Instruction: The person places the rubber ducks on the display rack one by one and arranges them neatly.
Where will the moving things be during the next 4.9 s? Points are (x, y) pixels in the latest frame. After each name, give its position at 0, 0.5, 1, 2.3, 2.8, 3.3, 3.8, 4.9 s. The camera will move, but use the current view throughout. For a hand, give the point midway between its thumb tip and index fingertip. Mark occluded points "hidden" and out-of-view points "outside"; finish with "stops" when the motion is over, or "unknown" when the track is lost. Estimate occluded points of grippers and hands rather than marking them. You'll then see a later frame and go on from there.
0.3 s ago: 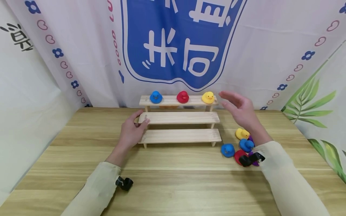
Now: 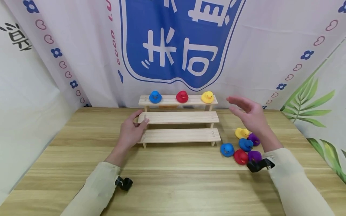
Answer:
yellow rubber duck: (242, 133) (242, 133) (242, 133) (239, 134) (239, 131) (238, 119) (228, 120) (191, 118)
right hand: (223, 101) (233, 112) (237, 124) (233, 132) (233, 128) (234, 117) (223, 116) (185, 115)

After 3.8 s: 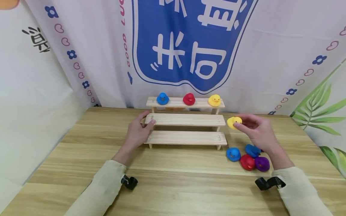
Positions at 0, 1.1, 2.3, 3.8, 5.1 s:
yellow rubber duck: (235, 123) (198, 119) (167, 118) (163, 117) (163, 117)
right hand: (230, 120) (192, 117) (161, 116) (161, 115) (218, 114)

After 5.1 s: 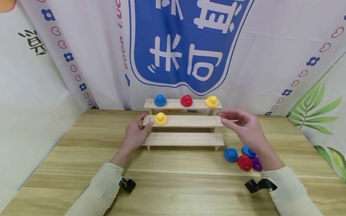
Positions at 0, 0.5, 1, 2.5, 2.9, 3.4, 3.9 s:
purple rubber duck: (259, 145) (259, 145) (259, 145) (258, 144) (257, 139) (251, 134) (245, 133)
right hand: (215, 115) (239, 120) (249, 130) (251, 142) (250, 136) (244, 133) (239, 132)

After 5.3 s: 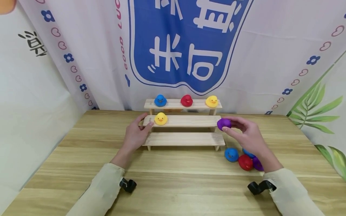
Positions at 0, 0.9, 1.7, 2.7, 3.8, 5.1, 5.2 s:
purple rubber duck: (224, 124) (201, 119) (189, 119) stops
right hand: (218, 123) (194, 118) (183, 118) (196, 117) (231, 129) (243, 148) (243, 148)

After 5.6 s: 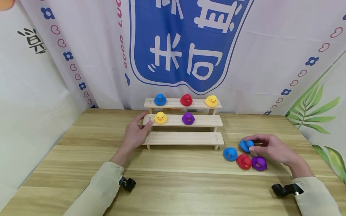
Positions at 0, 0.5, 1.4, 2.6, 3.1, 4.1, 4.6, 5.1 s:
blue rubber duck: (247, 146) (243, 135) (227, 119) (213, 118) stops
right hand: (241, 143) (237, 133) (221, 117) (207, 115) (207, 116) (226, 125) (227, 137) (223, 147)

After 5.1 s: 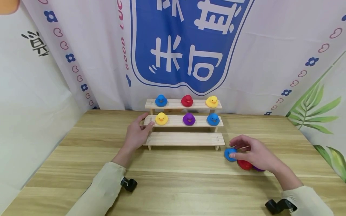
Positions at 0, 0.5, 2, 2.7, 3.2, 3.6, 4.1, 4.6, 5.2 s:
blue rubber duck: (231, 155) (231, 155) (229, 144) (216, 141) (209, 140) (202, 140) (189, 140) (179, 140) (170, 140)
right hand: (224, 148) (222, 153) (221, 144) (209, 142) (202, 140) (194, 139) (181, 140) (171, 139) (163, 139)

